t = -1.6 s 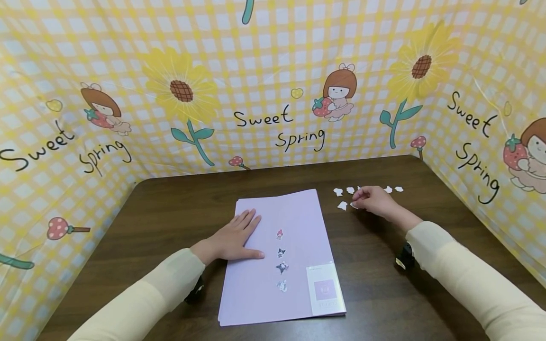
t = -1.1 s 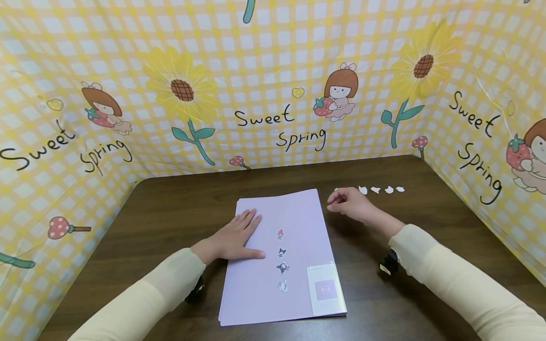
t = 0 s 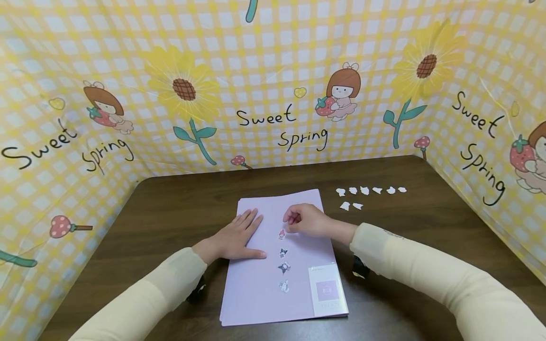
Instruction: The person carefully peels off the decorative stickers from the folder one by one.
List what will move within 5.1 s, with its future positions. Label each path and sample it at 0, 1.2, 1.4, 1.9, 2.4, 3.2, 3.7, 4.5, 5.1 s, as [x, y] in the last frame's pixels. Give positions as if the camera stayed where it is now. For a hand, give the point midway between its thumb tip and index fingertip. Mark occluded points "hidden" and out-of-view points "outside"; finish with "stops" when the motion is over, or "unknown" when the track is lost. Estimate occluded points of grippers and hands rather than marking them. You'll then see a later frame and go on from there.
right hand: [277, 225] [273, 234] stops

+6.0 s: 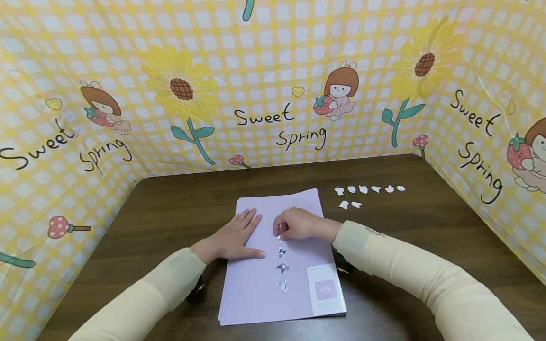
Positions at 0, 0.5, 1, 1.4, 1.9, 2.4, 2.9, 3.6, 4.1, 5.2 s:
pink cartoon sticker: [281, 236] [280, 236] [281, 236] [281, 236] [280, 236] [281, 236] [281, 235] [280, 235] [281, 234] [333, 207]
right hand: [269, 236] [270, 236] [268, 235] [269, 235] [269, 236] [269, 235] [269, 235] [270, 236] [273, 234] [323, 208]

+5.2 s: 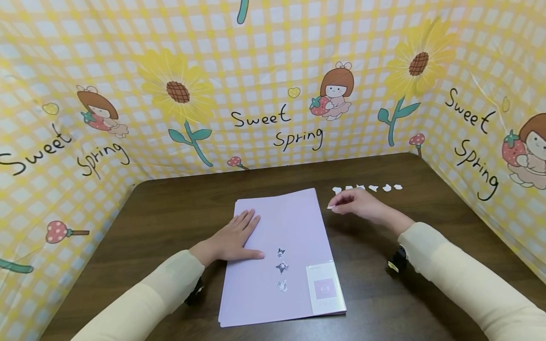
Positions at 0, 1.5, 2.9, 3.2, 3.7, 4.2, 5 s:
pink cartoon sticker: [331, 207] [367, 204] stops
right hand: [321, 208] [355, 204] [356, 201] [347, 201] [317, 208] [291, 227] [273, 247]

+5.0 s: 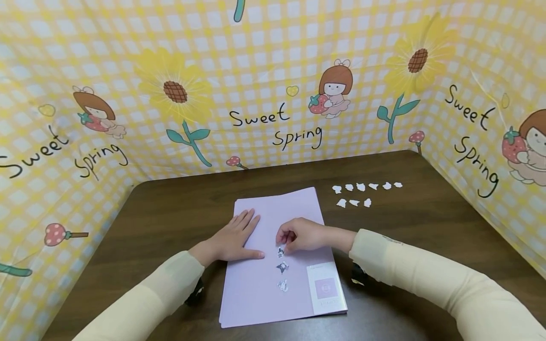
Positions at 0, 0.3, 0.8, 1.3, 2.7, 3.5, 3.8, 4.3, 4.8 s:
small black-and-white cartoon sticker: [282, 253] [281, 252] [281, 252] [281, 252] [280, 252] [291, 236] [296, 233] [313, 223] [341, 210]
right hand: [273, 247] [271, 249] [271, 251] [271, 251] [273, 248] [286, 235] [290, 232] [307, 221] [333, 208]

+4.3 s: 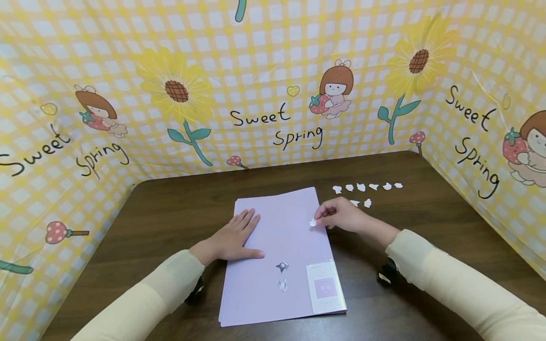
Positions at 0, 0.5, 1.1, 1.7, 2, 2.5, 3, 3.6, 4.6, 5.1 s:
small black-and-white cartoon sticker: [313, 223] [341, 210] [371, 198] [379, 202] [379, 202] [379, 203] [379, 203] hidden [378, 202] [378, 202]
right hand: [307, 221] [333, 208] [362, 196] [368, 201] [368, 201] [368, 202] [368, 202] [357, 198] [293, 233] [276, 259]

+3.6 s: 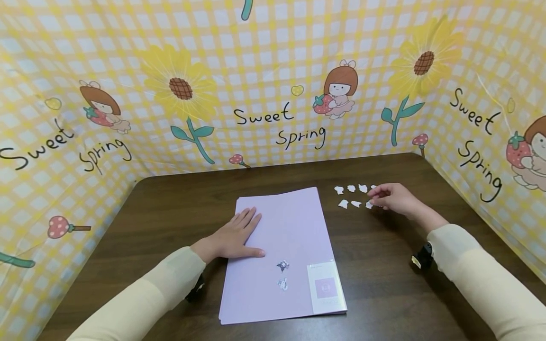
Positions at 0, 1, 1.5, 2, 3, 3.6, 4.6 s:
right hand: [359, 198] [295, 233] [278, 258] [274, 264] stops

